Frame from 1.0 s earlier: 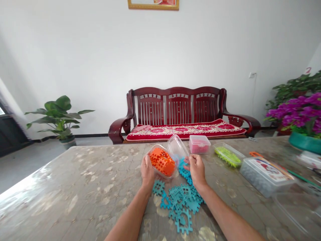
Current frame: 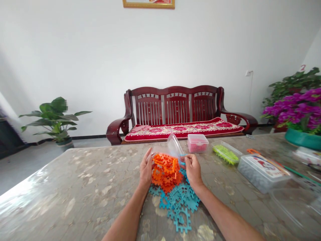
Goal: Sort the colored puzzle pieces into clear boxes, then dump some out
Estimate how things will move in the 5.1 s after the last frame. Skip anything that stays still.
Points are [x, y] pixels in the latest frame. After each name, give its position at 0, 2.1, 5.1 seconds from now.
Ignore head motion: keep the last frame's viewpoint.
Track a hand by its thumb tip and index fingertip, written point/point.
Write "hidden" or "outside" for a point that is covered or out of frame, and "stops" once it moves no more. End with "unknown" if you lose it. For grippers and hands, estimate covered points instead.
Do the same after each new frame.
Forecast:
clear plastic lid: [176, 149] [166, 154] [167, 154]
orange puzzle pieces: [166, 171] [171, 183] [171, 183]
clear plastic box: [296, 209] [296, 209] [317, 215]
left hand: [153, 154]/[151, 149] [154, 155]/[152, 151] [157, 154]/[159, 154]
right hand: [185, 156]/[186, 158] [178, 168]/[170, 168] [301, 186]/[292, 175]

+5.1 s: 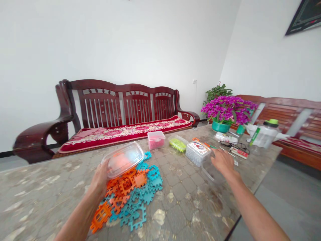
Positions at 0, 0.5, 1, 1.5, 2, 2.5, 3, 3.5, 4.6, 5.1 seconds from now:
clear plastic box: [123, 162] [123, 161] [123, 159] [134, 161] [158, 170] [170, 175] [208, 161] [222, 165] [223, 165] [225, 166]
clear plastic lid: [123, 157] [123, 156] [123, 155] [135, 157] [158, 166] [171, 170] [209, 156] [223, 161] stops
clear plastic box: [217, 171] [218, 171] [220, 173] [223, 172] [223, 172] [223, 172] [223, 172] [223, 172] [227, 175] [233, 178]
right hand: [215, 156]/[212, 151] [229, 154]/[226, 149] [219, 177]/[216, 170] [214, 181]/[216, 174] [173, 186]/[164, 175] [174, 190]/[164, 181] [205, 172]/[201, 162] [223, 173]/[216, 164] [222, 167]/[217, 162] [223, 168]/[218, 163]

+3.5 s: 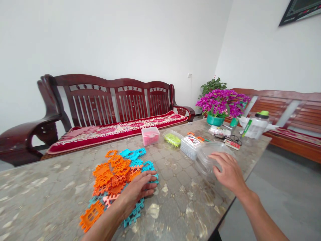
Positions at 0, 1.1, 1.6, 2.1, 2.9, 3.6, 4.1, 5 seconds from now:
clear plastic box: [215, 157] [215, 157] [218, 158] [217, 157] [220, 160] [208, 162] [169, 160] [132, 165]
clear plastic lid: [215, 153] [215, 153] [217, 153] [217, 152] [219, 156] [208, 159] [168, 157] [132, 160]
clear plastic box: [213, 167] [218, 167] [224, 170] [228, 170] [227, 168] [213, 168] [170, 168] [127, 172]
left hand: [153, 174]/[155, 173] [200, 167]/[204, 169] unknown
right hand: [216, 165]/[209, 157] [214, 159]/[210, 155] [215, 160]/[211, 156] [215, 160]/[211, 157] [220, 165]/[215, 157] [217, 158]/[215, 156] [183, 154]/[183, 159] [165, 154]/[164, 157]

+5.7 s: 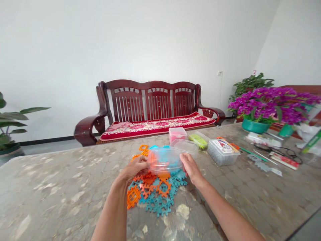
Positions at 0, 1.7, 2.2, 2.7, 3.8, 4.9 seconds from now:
clear plastic box: [165, 160] [165, 163] [164, 163] [165, 163] [171, 166] [173, 166]
clear plastic lid: [165, 156] [165, 159] [164, 161] [174, 143] [173, 161] [173, 163]
clear plastic box: [165, 165] [165, 168] [164, 168] [165, 167] [171, 170] [172, 169]
left hand: [151, 165]/[148, 162] [152, 151]/[152, 156] unknown
right hand: [181, 154]/[179, 157] [181, 158]/[178, 154] [181, 159]/[181, 156] [190, 152]/[191, 152] [185, 156]/[184, 154] [186, 156]/[187, 158]

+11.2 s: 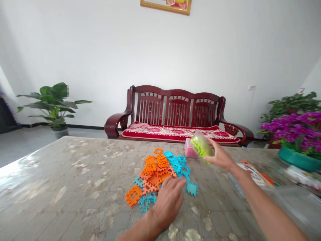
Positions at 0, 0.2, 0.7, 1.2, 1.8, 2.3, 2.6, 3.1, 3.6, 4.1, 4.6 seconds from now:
clear box of green pieces: [202, 147] [181, 172] [179, 177] [186, 175] [185, 172] [184, 171] [185, 171] [183, 173] [180, 174] stops
left hand: [181, 192]/[185, 181] [171, 176]/[163, 161] [177, 190]/[170, 166] [173, 184]/[175, 172] [177, 191]/[175, 169] [177, 189]/[177, 172] [177, 191]/[182, 179] [180, 196]/[183, 176] [185, 190]/[171, 156] [182, 195]/[173, 160] [183, 190]/[185, 178]
right hand: [205, 157]/[206, 139] [192, 182]/[184, 156] [191, 188]/[176, 169] [179, 185]/[177, 179] [183, 185]/[179, 182] [185, 184]/[179, 182] [187, 182]/[182, 181] [189, 178]/[184, 179] [186, 183]/[181, 183] [188, 178]/[183, 178] [190, 178]/[184, 178]

